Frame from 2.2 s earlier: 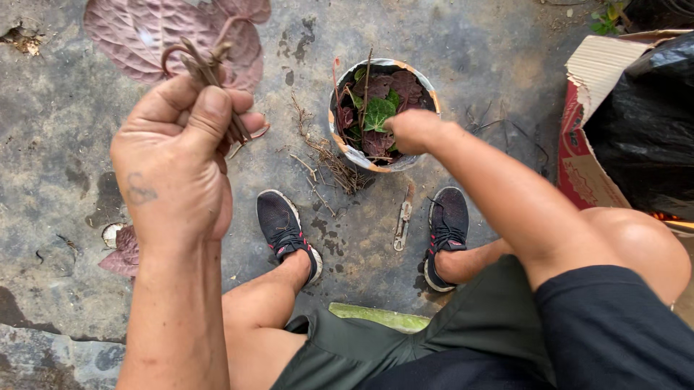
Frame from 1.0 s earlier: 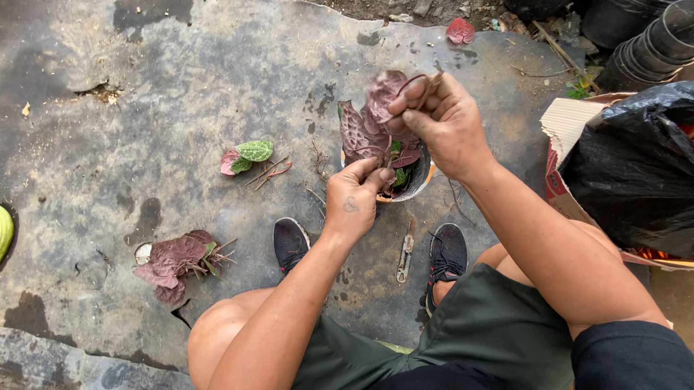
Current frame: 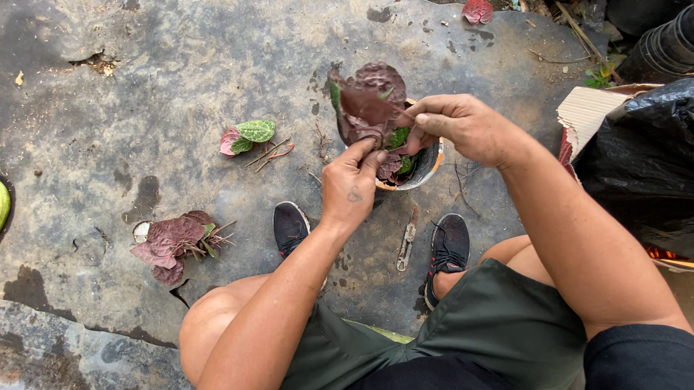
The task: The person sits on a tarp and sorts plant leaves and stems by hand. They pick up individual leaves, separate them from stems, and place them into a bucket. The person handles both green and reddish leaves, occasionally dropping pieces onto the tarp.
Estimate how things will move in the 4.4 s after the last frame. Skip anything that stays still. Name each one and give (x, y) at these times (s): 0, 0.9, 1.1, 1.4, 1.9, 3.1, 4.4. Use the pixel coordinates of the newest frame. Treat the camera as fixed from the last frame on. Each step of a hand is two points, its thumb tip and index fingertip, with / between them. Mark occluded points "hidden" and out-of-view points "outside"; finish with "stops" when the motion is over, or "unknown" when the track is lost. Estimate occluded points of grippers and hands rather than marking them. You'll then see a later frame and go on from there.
bunch of leafy stem cuttings: (369, 114) (359, 116) (359, 115) (370, 123) (354, 147) (384, 112) (290, 47)
maroon leaf cutting with curved stem: (371, 106) (351, 114) (347, 113) hidden hidden hidden hidden
dark green patterned leaf: hidden (320, 108) (319, 113) (329, 118) hidden (354, 109) hidden
left hand: (381, 153)/(377, 139) (375, 147)/(378, 135) (377, 149)/(380, 135) (382, 159)/(383, 141) (353, 175)/(354, 163) (390, 166)/(397, 152) (297, 80)/(302, 70)
right hand: (416, 120)/(400, 121) (390, 152)/(380, 129) (389, 144)/(386, 126) (390, 144)/(393, 134) (371, 163)/(360, 149) (404, 146)/(397, 144) (410, 117)/(409, 124)

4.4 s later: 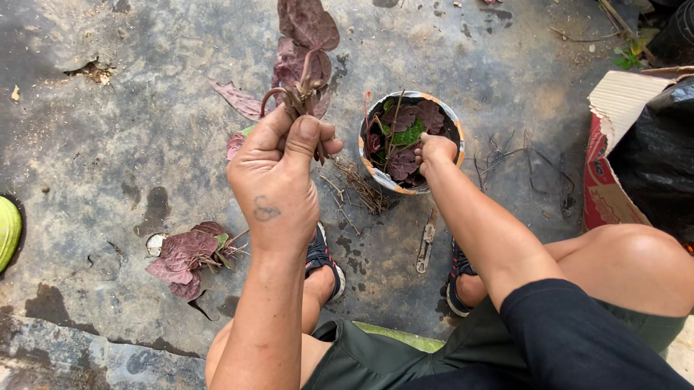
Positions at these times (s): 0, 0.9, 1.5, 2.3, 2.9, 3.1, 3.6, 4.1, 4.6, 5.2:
bunch of leafy stem cuttings: (299, 81) (380, 109) (400, 105) (407, 113) (400, 129) (396, 128) (318, 95) (339, 81) (390, 120) (387, 117)
large maroon leaf cutting: (429, 117) (479, 26) (394, 113) (415, 128) (405, 115) (406, 111) (306, 80) (349, 52) hidden hidden
light green heart-shaped leaf: hidden hidden hidden hidden hidden hidden hidden (452, 16) (422, 67) (412, 103)
dark green patterned leaf: hidden (337, 104) (335, 96) (360, 109) (357, 114) (354, 118) (323, 96) (284, 69) (359, 104) (349, 107)
left hand: (309, 116)/(312, 102) (413, 165)/(406, 142) (409, 161)/(408, 144) (412, 173)/(413, 151) (414, 177)/(410, 164) (415, 174)/(414, 160) (344, 136)/(346, 118) (371, 134)/(360, 108) (410, 165)/(403, 149) (398, 160)/(401, 140)
right hand: (421, 120)/(419, 127) (505, 115)/(509, 98) (441, 152)/(431, 135) (441, 141)/(432, 140) (424, 143)/(420, 147) (425, 140)/(418, 144) (425, 139)/(427, 133) (480, 22)/(480, 15) (457, 106)/(457, 99) (430, 148)/(421, 136)

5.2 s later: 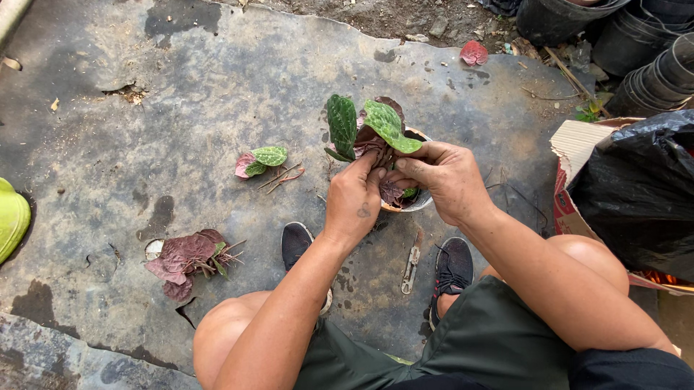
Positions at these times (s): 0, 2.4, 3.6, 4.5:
bunch of leafy stem cuttings: (371, 135) (340, 143) (328, 154) (336, 118)
light green heart-shaped leaf: (390, 126) (355, 171) (335, 182) (361, 168)
dark green patterned leaf: (342, 125) hidden hidden (312, 79)
left hand: (378, 169)/(381, 153) (333, 157)/(333, 152) (314, 171)/(309, 166) (337, 145)/(334, 131)

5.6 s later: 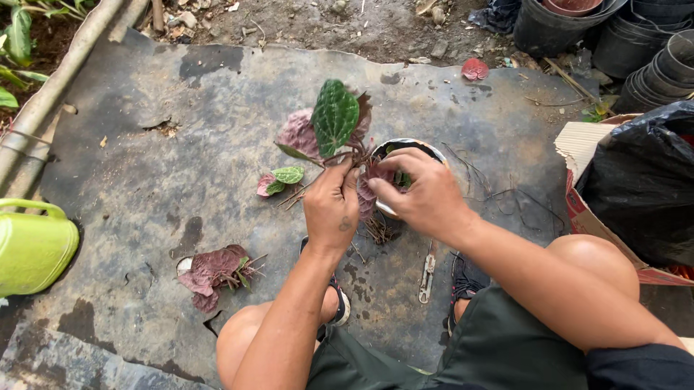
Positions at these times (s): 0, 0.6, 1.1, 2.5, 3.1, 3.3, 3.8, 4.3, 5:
bunch of leafy stem cuttings: (336, 139) (356, 142) (359, 146) (376, 202) (375, 196) (367, 179) (312, 170) (343, 183) (400, 240)
light green heart-shaped leaf: (298, 153) (325, 153) (329, 150) hidden hidden hidden hidden (404, 269) (404, 269)
round reddish leaf: hidden hidden hidden hidden hidden (392, 179) (439, 145) (384, 295) (384, 295)
dark green patterned leaf: (335, 116) (358, 122) (368, 128) (349, 179) (350, 168) (351, 159) (279, 155) (307, 159) hidden
left hand: (356, 171)/(352, 160) (374, 172)/(371, 163) (372, 178)/(372, 171) (368, 216)/(374, 209) (371, 208)/(376, 203) (365, 207)/(370, 204) (310, 198)/(317, 188) (326, 206)/(333, 196) (382, 252)/(391, 247)
right hand: (374, 183)/(381, 168) (389, 172)/(391, 167) (391, 176)/(393, 172) (398, 214)/(390, 203) (397, 202)/(400, 197) (414, 172)/(419, 171) (452, 136)/(454, 132) (393, 223)/(395, 224) (412, 243)/(400, 237)

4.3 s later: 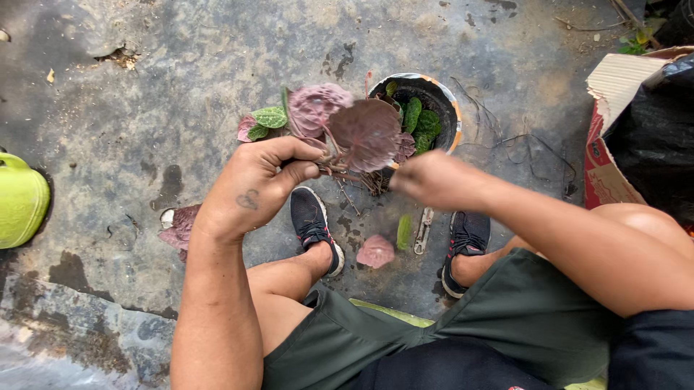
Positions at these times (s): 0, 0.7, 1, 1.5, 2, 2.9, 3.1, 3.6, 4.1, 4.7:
bunch of leafy stem cuttings: (334, 141) (404, 212) (399, 210) (390, 201) (396, 215) (385, 215) (384, 207) (387, 208) (377, 196) (369, 177)
maroon leaf: hidden hidden hidden hidden hidden (426, 233) (419, 227) (418, 197) (401, 203) (379, 210)
reddish veined leaf: hidden hidden hidden hidden hidden hidden hidden hidden (403, 218) (411, 187)
dark green patterned leaf: (287, 108) hidden hidden hidden hidden hidden hidden hidden hidden (451, 208)
left hand: (314, 170)/(322, 157) (381, 226)/(392, 219) (379, 224)/(389, 216) (367, 212)/(377, 203) (368, 217)/(379, 210) (362, 211)/(371, 203) (363, 205)/(369, 195) (363, 194)/(372, 188) (354, 188)/(361, 179) (350, 177)/(357, 169)
right hand: (394, 183)/(396, 182) (418, 216)/(404, 209) (411, 208)/(404, 202) (406, 208)/(394, 194) (410, 217)/(401, 211) (392, 215)/(385, 215) (389, 199)/(387, 199) (398, 158)/(394, 161) (389, 201)/(381, 199) (407, 154)/(403, 157)

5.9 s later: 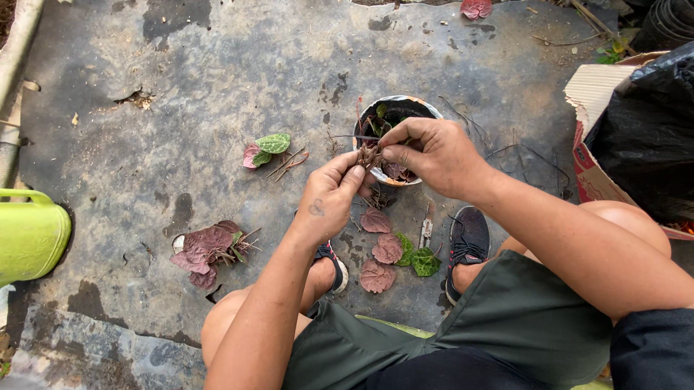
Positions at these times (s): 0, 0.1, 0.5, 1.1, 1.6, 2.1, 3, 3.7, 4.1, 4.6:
bunch of leafy stem cuttings: (370, 158) (371, 157) (371, 153) (364, 153) (368, 150) (379, 159) (393, 157) (399, 146) (392, 148) (369, 111)
left hand: (362, 168)/(373, 154) (362, 165)/(373, 150) (369, 163)/(378, 153) (370, 162)/(374, 148) (374, 159)/(379, 145) (379, 166)/(381, 158) (403, 173)/(395, 157) (405, 152)/(405, 148) (394, 152)/(386, 155) (362, 126)/(379, 121)
right hand: (388, 153)/(383, 147) (390, 151)/(385, 144) (387, 154)/(381, 137) (380, 156)/(372, 139) (380, 152)/(378, 144) (381, 132)/(379, 126) (383, 139)/(381, 138) (396, 116)/(402, 127) (393, 111)/(403, 116) (407, 115)/(405, 100)

